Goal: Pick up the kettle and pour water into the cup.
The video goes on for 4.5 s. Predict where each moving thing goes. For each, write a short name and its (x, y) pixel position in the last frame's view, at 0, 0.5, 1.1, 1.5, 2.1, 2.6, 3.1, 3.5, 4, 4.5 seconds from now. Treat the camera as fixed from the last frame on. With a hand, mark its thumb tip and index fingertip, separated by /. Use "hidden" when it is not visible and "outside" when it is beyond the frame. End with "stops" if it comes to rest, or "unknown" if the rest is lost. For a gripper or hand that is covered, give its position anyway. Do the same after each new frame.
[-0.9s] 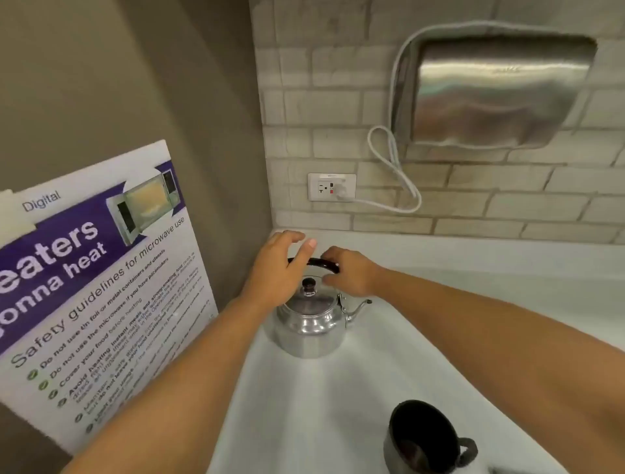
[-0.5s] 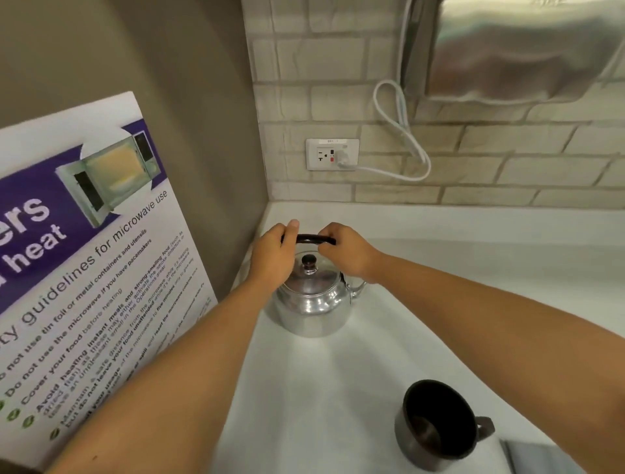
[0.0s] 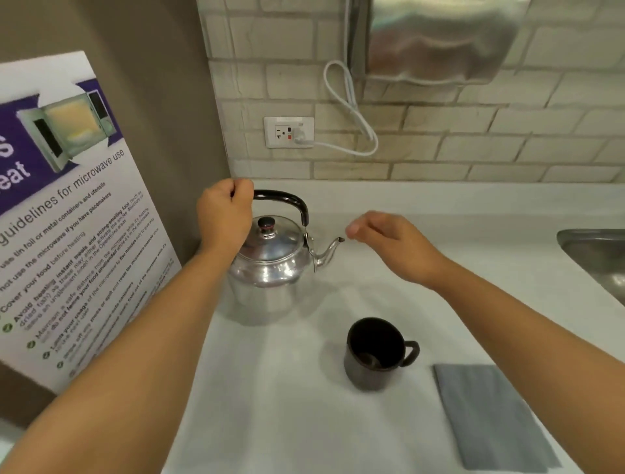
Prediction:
silver kettle with black handle: (269, 264) (269, 330) (277, 335) (281, 327) (276, 318) (275, 317) (275, 318) (281, 324) (274, 288) (276, 261)
left hand: (242, 185)/(239, 209) (248, 222)/(236, 251) (291, 220)/(275, 247) (316, 205)/(294, 230) (325, 199)/(300, 219) (325, 201)/(300, 222) (321, 200)/(296, 222) (295, 207)/(272, 230) (255, 181)/(253, 205) (262, 190)/(253, 211)
right hand: (352, 228)/(349, 238) (401, 317)/(408, 348) (403, 309)/(406, 337) (403, 311)/(400, 337) (401, 311)/(402, 338) (401, 311)/(399, 337) (402, 311)/(399, 338) (400, 312)/(399, 338) (395, 281)/(399, 301) (299, 204)/(298, 198)

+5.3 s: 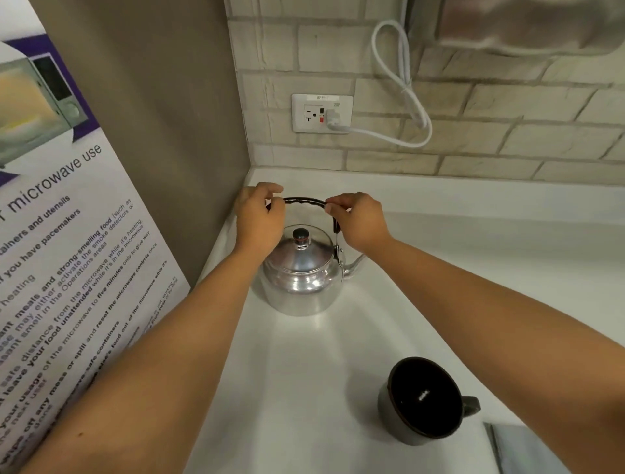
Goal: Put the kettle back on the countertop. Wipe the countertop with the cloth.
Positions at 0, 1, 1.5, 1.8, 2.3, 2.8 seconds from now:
gray folded cloth: (532, 453) (532, 453) (474, 390) outside (315, 358) outside
left hand: (273, 200)/(283, 192) (320, 323)/(319, 298) (324, 425)/(311, 378) (304, 431)/(301, 382) (281, 421)/(278, 375) (306, 438)/(293, 382)
right hand: (330, 204)/(327, 204) (543, 343)/(515, 323) (460, 420)/(456, 374) outside (285, 395)/(301, 349) outside/(521, 472)

